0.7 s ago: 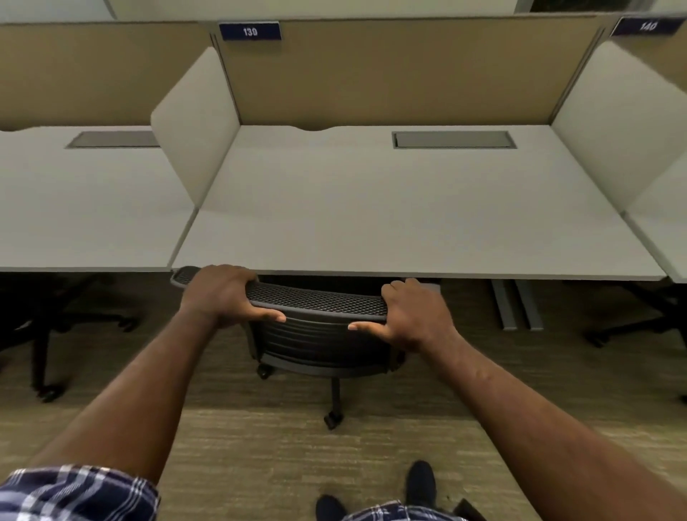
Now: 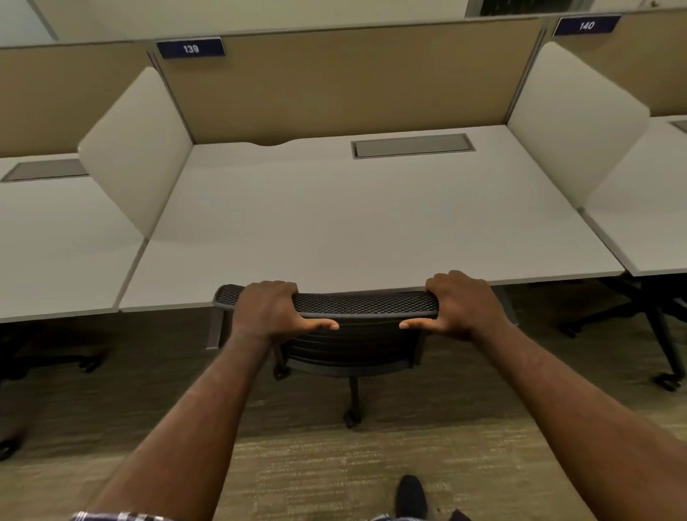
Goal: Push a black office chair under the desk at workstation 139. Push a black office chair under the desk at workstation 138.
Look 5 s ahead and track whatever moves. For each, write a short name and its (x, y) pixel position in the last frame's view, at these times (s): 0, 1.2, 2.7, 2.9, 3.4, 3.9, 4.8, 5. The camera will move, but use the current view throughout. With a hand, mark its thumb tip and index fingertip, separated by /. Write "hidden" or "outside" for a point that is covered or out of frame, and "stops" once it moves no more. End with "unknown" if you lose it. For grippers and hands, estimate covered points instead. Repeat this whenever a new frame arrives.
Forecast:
black mesh-back office chair: (352, 338) (395, 318) hidden hidden hidden hidden hidden hidden
black mesh-back office chair: (21, 357) (21, 357) (21, 357) (21, 357) (21, 357) (21, 357) outside outside
left hand: (341, 325)/(293, 311) (411, 291)/(358, 283) outside outside outside outside outside outside
right hand: (405, 322)/(438, 300) (457, 292)/(472, 264) outside outside outside outside outside outside

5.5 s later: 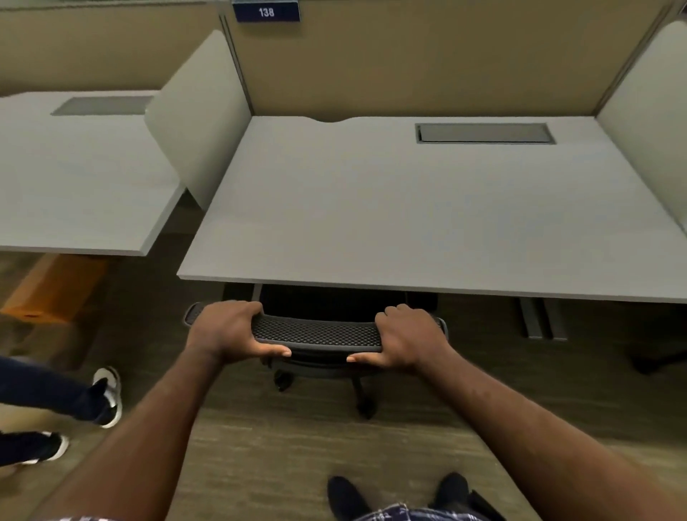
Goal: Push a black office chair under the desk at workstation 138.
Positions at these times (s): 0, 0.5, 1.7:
black mesh-back office chair: (320, 342) (329, 345) (441, 332)
left hand: (289, 351)/(261, 323) (316, 359)/(285, 329) (498, 324)/(441, 296)
right hand: (349, 360)/(383, 329) (382, 372)/(416, 344) (556, 329)/(563, 303)

